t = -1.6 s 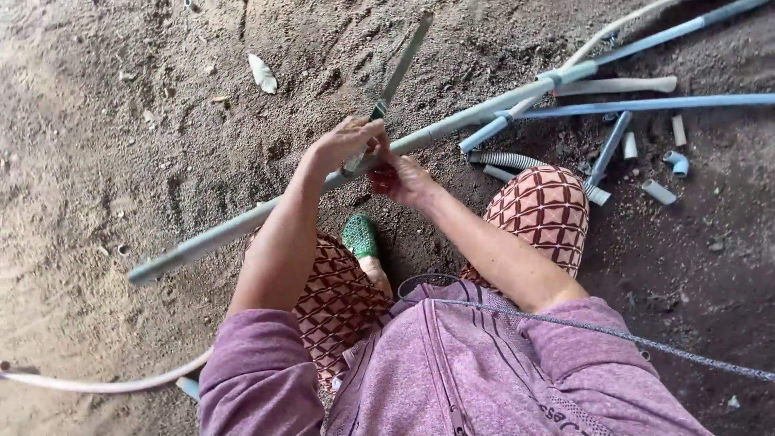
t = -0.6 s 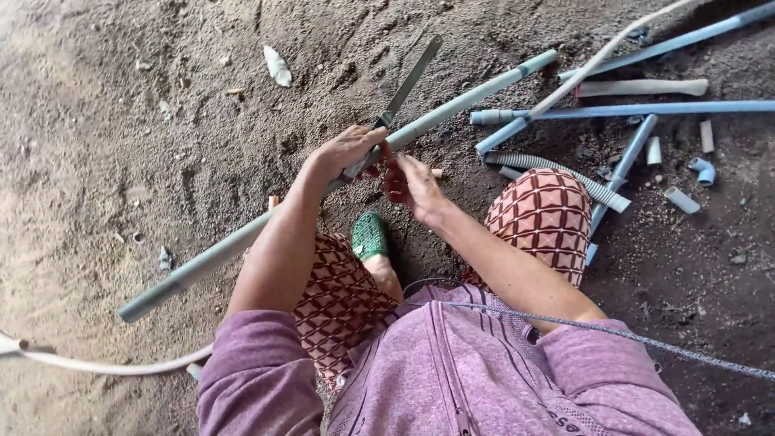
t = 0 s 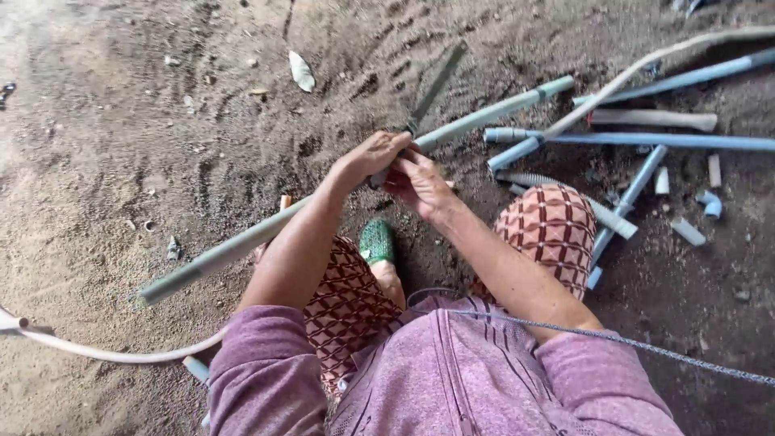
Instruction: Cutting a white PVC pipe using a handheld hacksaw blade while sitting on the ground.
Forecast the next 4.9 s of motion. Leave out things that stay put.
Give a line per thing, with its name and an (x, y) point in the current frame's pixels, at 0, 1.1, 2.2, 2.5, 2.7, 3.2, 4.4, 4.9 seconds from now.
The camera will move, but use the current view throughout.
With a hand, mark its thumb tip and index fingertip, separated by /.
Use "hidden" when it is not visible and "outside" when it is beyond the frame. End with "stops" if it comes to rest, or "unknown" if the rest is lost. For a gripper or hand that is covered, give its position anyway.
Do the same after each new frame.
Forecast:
long pale grey-green PVC pipe: (369, 173) (344, 173) (339, 181) (330, 179) (330, 175) (327, 175) (346, 167) (350, 170)
hacksaw blade with dark handle: (424, 103) (415, 108) (412, 132) (407, 130) (406, 130) (404, 130) (411, 130) (411, 132)
left hand: (409, 132)/(413, 159) (388, 170)/(378, 160) (388, 173)/(375, 162) (387, 172)/(375, 161) (385, 171)/(372, 159) (381, 171)/(369, 157) (367, 161)/(365, 163) (365, 164)/(365, 165)
right hand: (389, 156)/(391, 152) (443, 150)/(443, 145) (439, 176)/(434, 150) (436, 183)/(428, 155) (436, 185)/(427, 158) (433, 186)/(425, 157) (426, 176)/(423, 183) (433, 173)/(428, 181)

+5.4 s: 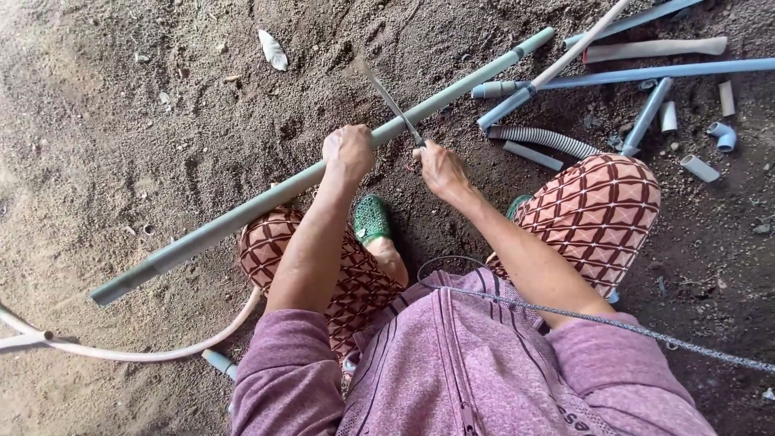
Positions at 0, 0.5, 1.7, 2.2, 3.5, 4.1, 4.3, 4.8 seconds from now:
hacksaw blade with dark handle: (397, 110) (400, 113) (395, 107) (397, 111) (410, 129) (402, 120) (407, 128) (401, 117)
right hand: (428, 150)/(424, 160) (430, 151)/(427, 162) (425, 148)/(421, 157) (425, 155)/(421, 166) (435, 171)/(427, 182) (424, 163)/(417, 175) (430, 171)/(420, 182) (423, 158)/(414, 170)

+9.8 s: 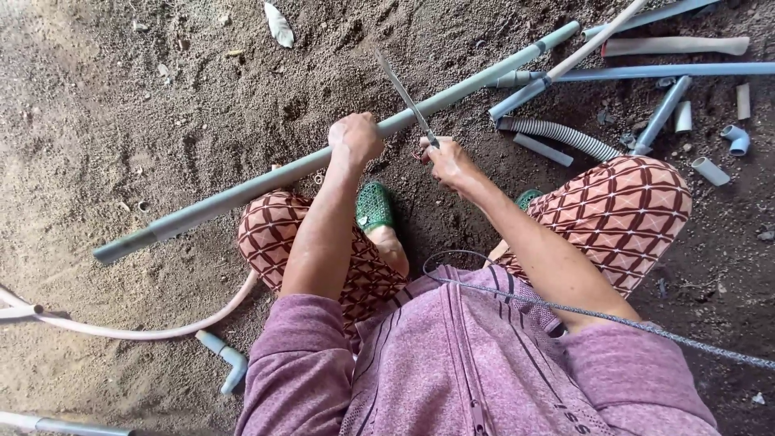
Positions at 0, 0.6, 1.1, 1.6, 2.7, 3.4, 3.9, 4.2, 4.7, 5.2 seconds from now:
long pale grey-green PVC pipe: (345, 145) (346, 146) (342, 147) (336, 148) (432, 100) (486, 121) (505, 81) (504, 88) (499, 91) (495, 97)
hacksaw blade with dark handle: (412, 105) (416, 106) (407, 101) (407, 102) (382, 75) (423, 66) (371, 68) (407, 76) (421, 88) (417, 89)
left hand: (367, 140)/(361, 142) (371, 139)/(369, 139) (378, 133)/(371, 135) (370, 133)/(368, 132) (383, 117)/(368, 133) (406, 130)/(394, 142) (364, 120)/(373, 118) (407, 143)/(415, 147) (421, 147)/(430, 156) (422, 145)/(430, 157)
right hand: (433, 150)/(424, 158) (433, 150)/(426, 160) (432, 134)/(433, 141) (439, 136)/(437, 141) (431, 121)/(419, 110) (469, 118)/(471, 86) (493, 91)/(503, 78) (484, 110)/(497, 95) (480, 106)/(491, 95) (477, 115)/(488, 101)

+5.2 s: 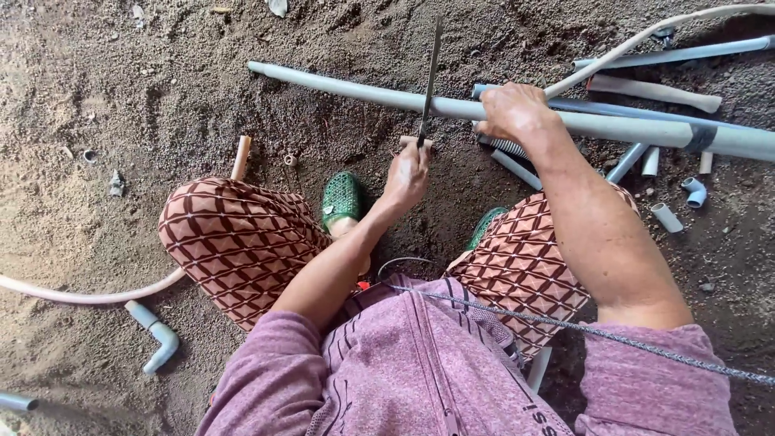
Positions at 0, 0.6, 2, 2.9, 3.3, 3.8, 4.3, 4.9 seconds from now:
hacksaw blade with dark handle: (430, 91) (438, 108) (438, 88) (436, 91) (439, 81) (431, 98) (431, 115) (433, 129)
left hand: (425, 148)/(430, 161) (429, 164)/(432, 179) (427, 142)/(434, 162) (423, 149)/(433, 168) (426, 140)/(434, 158) (420, 160)/(426, 178) (418, 174)/(428, 193) (425, 185)/(436, 203)
right hand: (482, 128)/(495, 117) (487, 129)/(506, 117) (484, 97)/(501, 124) (474, 145)/(492, 128) (476, 138)/(497, 124) (477, 136)/(497, 118) (479, 133)/(495, 117) (481, 132)/(502, 130)

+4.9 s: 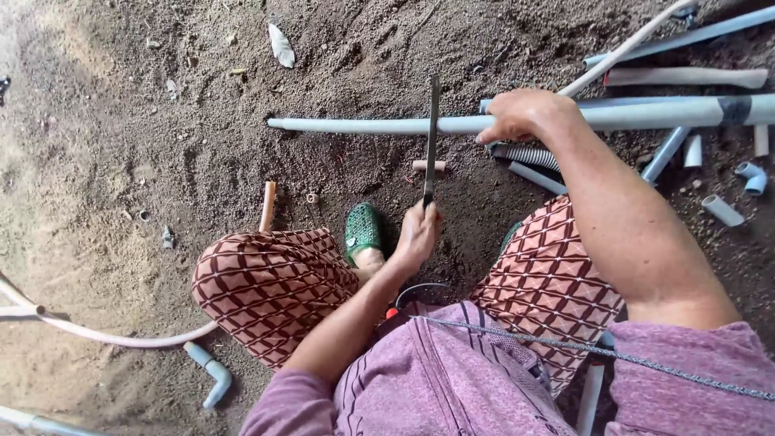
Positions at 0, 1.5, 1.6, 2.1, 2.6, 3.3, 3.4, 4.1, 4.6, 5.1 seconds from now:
hacksaw blade with dark handle: (432, 145) (433, 154) (433, 157) (431, 144) (431, 117) (430, 138) (431, 119) (429, 147) (429, 133) (429, 122)
left hand: (431, 201)/(445, 218) (441, 214)/(448, 228) (440, 218)/(448, 233) (439, 209)/(446, 223) (439, 186)/(447, 200) (436, 204)/(445, 220) (436, 185)/(444, 199) (436, 208)/(444, 224) (438, 199)/(445, 213) (435, 186)/(445, 198)
right hand: (482, 141)/(506, 135) (475, 111)/(501, 140) (479, 110)/(500, 139) (484, 104)/(499, 134) (481, 105)/(497, 133) (481, 102)/(498, 132) (481, 103)/(498, 133) (478, 134)/(493, 124) (483, 126)/(499, 127) (473, 129)/(494, 131)

